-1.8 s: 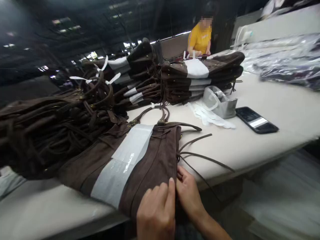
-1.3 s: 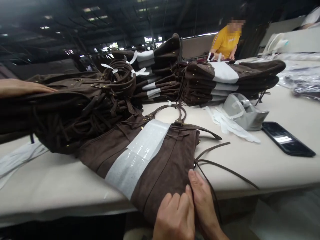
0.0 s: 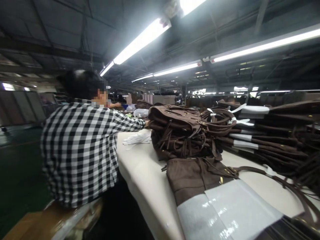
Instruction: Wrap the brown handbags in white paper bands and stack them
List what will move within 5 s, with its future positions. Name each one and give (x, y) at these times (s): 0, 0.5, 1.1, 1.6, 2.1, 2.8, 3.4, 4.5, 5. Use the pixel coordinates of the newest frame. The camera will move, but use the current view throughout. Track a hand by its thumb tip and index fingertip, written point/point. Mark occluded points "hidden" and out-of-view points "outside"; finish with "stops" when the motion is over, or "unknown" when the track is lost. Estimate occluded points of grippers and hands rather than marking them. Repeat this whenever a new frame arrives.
brown handbag with white paper band: hidden hidden (233, 219) (233, 219) (245, 230) outside outside hidden outside

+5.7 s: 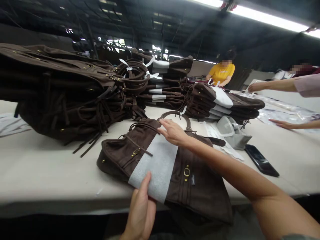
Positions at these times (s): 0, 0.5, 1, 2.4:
brown handbag with white paper band: (160, 163) (161, 164) (163, 162) (157, 156)
left hand: (151, 174)/(152, 167) (143, 173)/(146, 168) (93, 170)/(93, 169) (99, 164)/(92, 152)
right hand: (156, 132)/(157, 126) (162, 146)/(161, 136) (158, 163)/(154, 150) (110, 194)/(100, 202)

